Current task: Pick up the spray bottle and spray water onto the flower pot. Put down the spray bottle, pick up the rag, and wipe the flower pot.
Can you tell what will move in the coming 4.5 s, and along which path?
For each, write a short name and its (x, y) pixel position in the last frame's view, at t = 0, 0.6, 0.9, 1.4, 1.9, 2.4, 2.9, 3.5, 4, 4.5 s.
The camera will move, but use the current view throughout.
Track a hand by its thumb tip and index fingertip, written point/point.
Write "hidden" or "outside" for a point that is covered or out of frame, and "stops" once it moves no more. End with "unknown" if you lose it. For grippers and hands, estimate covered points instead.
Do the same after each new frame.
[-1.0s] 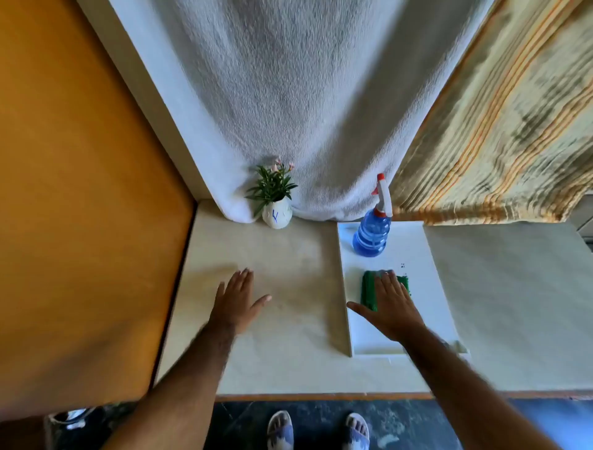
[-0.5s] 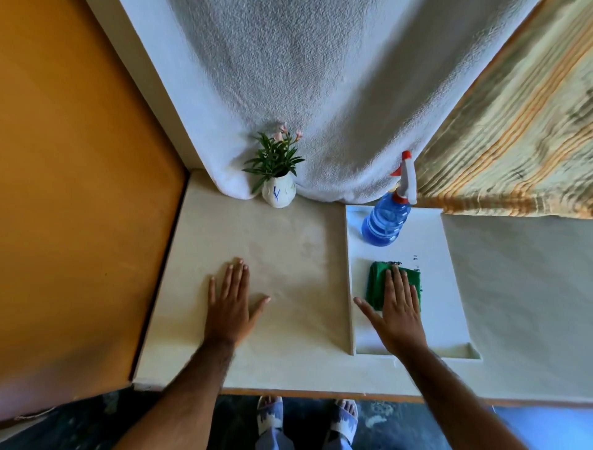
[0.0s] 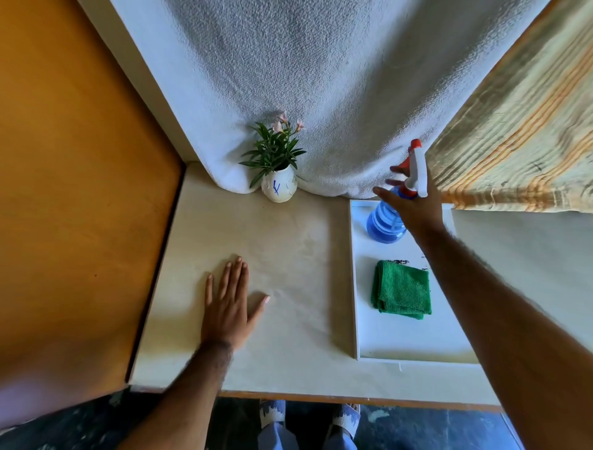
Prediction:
blue spray bottle: (395, 211) (347, 244) (314, 264) (311, 259) (341, 225) (387, 201) (389, 206) stops
folded green rag: (402, 289) (402, 289) (402, 289) (402, 289) (402, 289) (402, 289) (402, 289) (399, 283) (313, 252) (265, 199)
right hand: (377, 192)/(401, 164) (325, 211)/(322, 201) (281, 226)/(285, 225) (283, 214)/(291, 222) (334, 189)/(332, 186) (387, 169)/(392, 153) (367, 196)/(397, 172) (402, 306)/(400, 268) (326, 259)/(311, 237) (274, 207)/(262, 193)

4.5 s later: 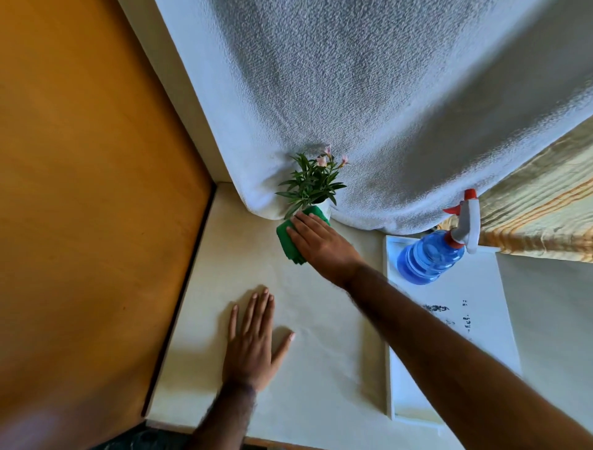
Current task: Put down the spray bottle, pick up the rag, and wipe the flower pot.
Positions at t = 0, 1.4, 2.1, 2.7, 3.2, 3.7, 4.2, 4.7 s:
folded green rag: (302, 235) (299, 241) (297, 252) (302, 253) (302, 253) (328, 263) (434, 328) (432, 334)
right hand: (309, 242)/(297, 226) (313, 247)/(290, 238) (315, 261)/(290, 247) (319, 262)/(297, 247) (319, 260)/(296, 245) (345, 272)/(326, 248) (452, 350)/(435, 312) (410, 358)/(434, 313)

